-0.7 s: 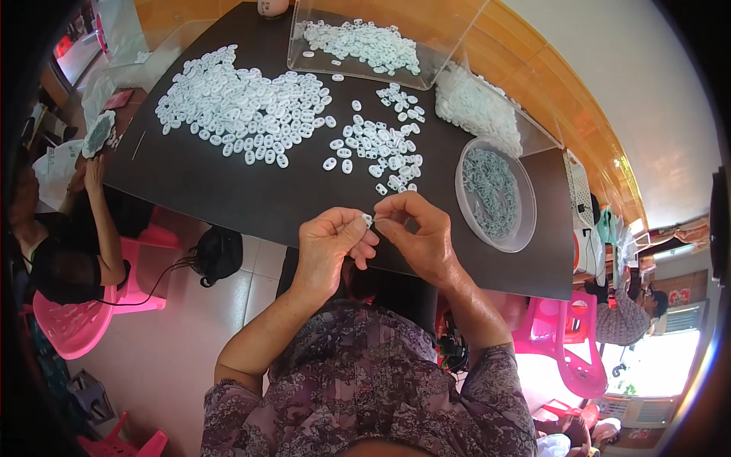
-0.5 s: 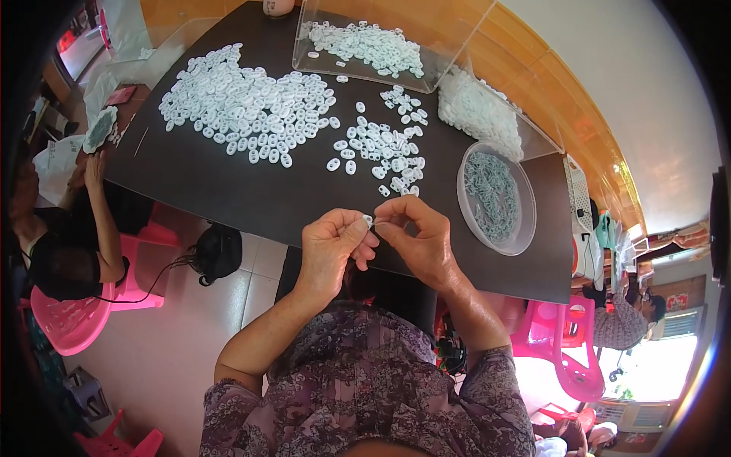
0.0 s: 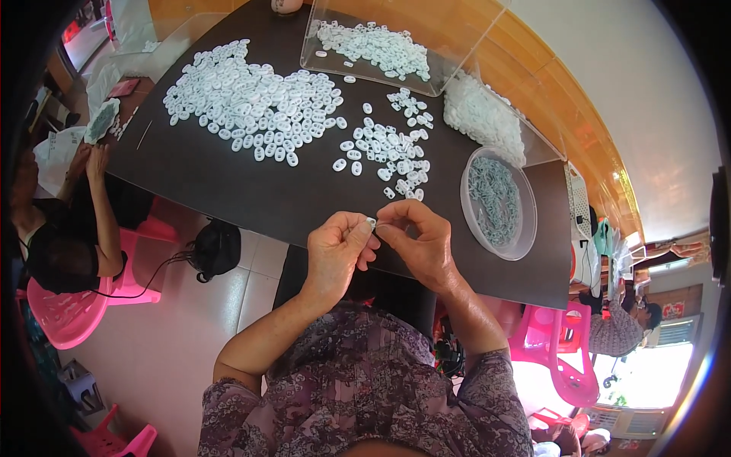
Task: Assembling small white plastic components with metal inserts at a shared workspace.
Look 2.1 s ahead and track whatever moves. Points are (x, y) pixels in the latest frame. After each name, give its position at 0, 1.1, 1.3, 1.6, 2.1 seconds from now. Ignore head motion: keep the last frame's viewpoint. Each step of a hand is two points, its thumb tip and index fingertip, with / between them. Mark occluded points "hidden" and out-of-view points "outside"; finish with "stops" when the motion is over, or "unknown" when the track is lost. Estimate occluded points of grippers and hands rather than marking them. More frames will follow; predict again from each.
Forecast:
left hand: (366, 222)/(371, 226) (358, 216)/(364, 212) (357, 216)/(364, 211) (359, 216)/(365, 213) (361, 217)/(365, 218)

